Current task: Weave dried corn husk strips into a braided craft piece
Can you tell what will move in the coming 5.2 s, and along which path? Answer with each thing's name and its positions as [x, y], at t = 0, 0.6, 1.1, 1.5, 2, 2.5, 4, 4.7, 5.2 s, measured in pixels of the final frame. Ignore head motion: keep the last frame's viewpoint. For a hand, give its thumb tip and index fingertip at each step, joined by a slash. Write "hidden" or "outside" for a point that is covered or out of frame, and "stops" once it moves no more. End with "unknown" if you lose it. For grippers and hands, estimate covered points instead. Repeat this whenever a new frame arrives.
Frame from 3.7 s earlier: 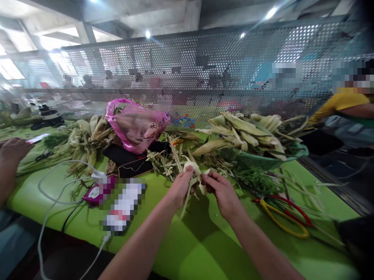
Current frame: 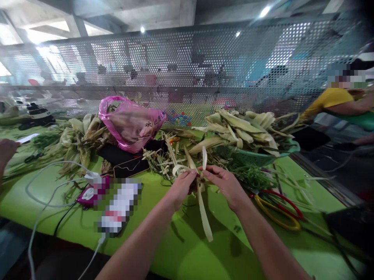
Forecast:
left hand: [198, 169]/[199, 178] [206, 177]/[203, 184] [198, 172]/[196, 180] [199, 173]/[195, 179] [203, 182]/[204, 183] [213, 187]/[212, 184] [208, 179]/[205, 181] [201, 174]/[195, 175] [202, 176]/[196, 184]
right hand: [203, 171]/[199, 171] [208, 169]/[209, 173] [201, 176]/[203, 178] [203, 176]/[205, 180] [203, 176]/[202, 171] [203, 174]/[203, 175] stops

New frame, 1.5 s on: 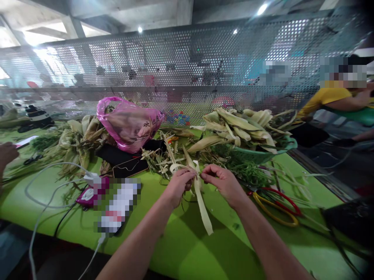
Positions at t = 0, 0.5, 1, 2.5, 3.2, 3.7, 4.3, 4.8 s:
braided corn husk piece: [197, 176] [196, 176] [197, 177] [199, 175] [197, 176] [198, 175] [188, 168] [190, 177]
left hand: [196, 171]/[193, 178] [201, 180]/[202, 181] [211, 185]/[210, 181] [205, 177]/[203, 179] [198, 172]/[193, 173] [200, 174]/[195, 183] [187, 163]/[187, 166] [199, 175]/[195, 177]
right hand: [200, 174]/[203, 178] [201, 174]/[200, 169] [200, 172]/[201, 173] [202, 170]/[201, 171] [202, 171]/[200, 172] [204, 171]/[203, 172] [194, 174]/[195, 178] [192, 183]/[184, 177]

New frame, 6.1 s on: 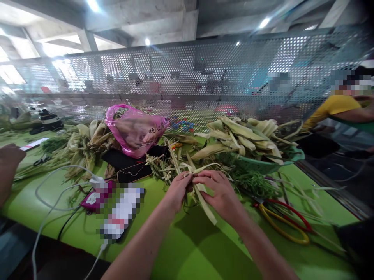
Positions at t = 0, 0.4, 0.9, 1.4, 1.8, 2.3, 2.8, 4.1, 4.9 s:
braided corn husk piece: [193, 178] [201, 180] [195, 180] [197, 179] [200, 182] [202, 181] [202, 186] [194, 187] [191, 178]
left hand: [195, 175]/[195, 178] [203, 181]/[205, 184] [197, 174]/[195, 179] [196, 180]/[197, 184] unknown
right hand: [202, 188]/[194, 182] [205, 178]/[206, 181] [197, 182]/[200, 182] [204, 180]/[202, 179] [204, 179]/[204, 180] [206, 176]/[203, 183] [216, 172]/[209, 165] [200, 187]/[195, 188] [200, 186]/[193, 178]

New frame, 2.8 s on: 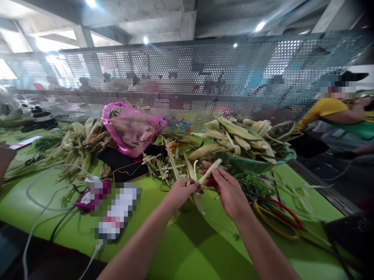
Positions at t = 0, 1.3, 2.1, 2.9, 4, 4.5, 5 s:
braided corn husk piece: [198, 184] [191, 186] [188, 176] [183, 177] [191, 178] [193, 180] [198, 182]
left hand: [202, 185]/[201, 191] [195, 192]/[192, 192] [195, 178]/[192, 180] [186, 170]/[183, 174] [191, 170]/[187, 179] [191, 171]/[189, 179] [198, 176]/[195, 185]
right hand: [212, 171]/[205, 165] [196, 186]/[191, 186] [197, 185]/[189, 177] [186, 184]/[186, 184] [195, 181]/[195, 180] [198, 178]/[196, 178] [205, 173]/[206, 181]

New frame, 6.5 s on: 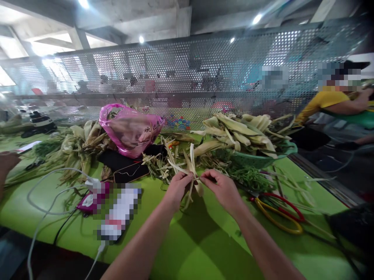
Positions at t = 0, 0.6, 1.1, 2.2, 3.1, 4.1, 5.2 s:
braided corn husk piece: [193, 177] [199, 180] [193, 176] [194, 176] [192, 176] [201, 181] [194, 178]
left hand: [195, 173]/[195, 177] [204, 180]/[204, 184] [195, 172]/[194, 176] [197, 178]/[196, 170] [190, 169]/[187, 177] [204, 178]/[199, 183] [194, 173]/[194, 175]

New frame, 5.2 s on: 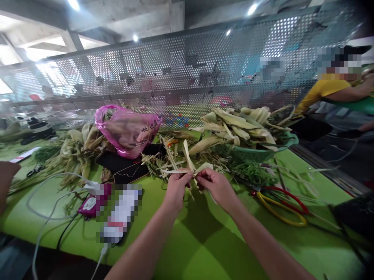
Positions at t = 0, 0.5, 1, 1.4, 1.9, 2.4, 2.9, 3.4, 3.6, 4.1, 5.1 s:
left hand: [194, 171]/[193, 173] [193, 169]/[197, 172] [195, 173]/[197, 172] [201, 176]/[200, 175] [200, 174]/[196, 179] [202, 184]/[202, 186] [198, 175]/[195, 179] [197, 175]/[194, 179] [202, 182]/[199, 183] [189, 169]/[186, 171] [195, 173]/[193, 173]
right hand: [193, 177]/[196, 180] [202, 170]/[203, 173] [204, 169]/[204, 172] [200, 172]/[199, 173] [203, 173]/[201, 173] [199, 175]/[200, 174] [199, 173]/[198, 173] [198, 175]/[199, 177] [201, 174]/[202, 178] [198, 178]/[194, 174] [201, 171]/[202, 173]

